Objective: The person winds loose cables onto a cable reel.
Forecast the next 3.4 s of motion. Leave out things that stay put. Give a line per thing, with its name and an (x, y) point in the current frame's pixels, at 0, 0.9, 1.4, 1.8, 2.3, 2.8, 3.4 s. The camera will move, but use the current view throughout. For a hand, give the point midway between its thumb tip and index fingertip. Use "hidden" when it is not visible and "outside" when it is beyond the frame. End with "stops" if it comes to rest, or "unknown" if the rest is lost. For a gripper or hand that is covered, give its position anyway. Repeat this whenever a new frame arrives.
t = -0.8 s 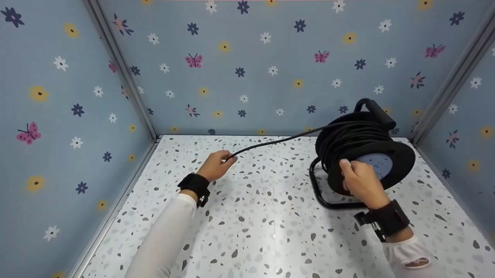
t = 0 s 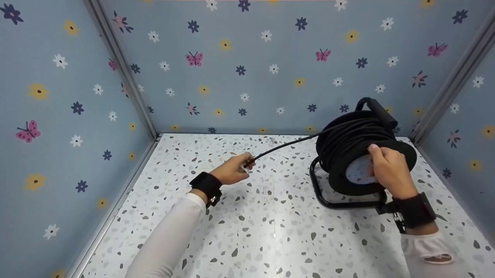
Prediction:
black cable with white plug: (275, 149) (292, 157) (300, 155) (311, 158) (327, 155) (334, 142) (362, 128)
left hand: (245, 168) (276, 163) (293, 157) (308, 153) (316, 147) (291, 158) (269, 169)
right hand: (364, 150) (396, 151) (401, 162) (396, 174) (386, 184) (375, 190) (357, 194)

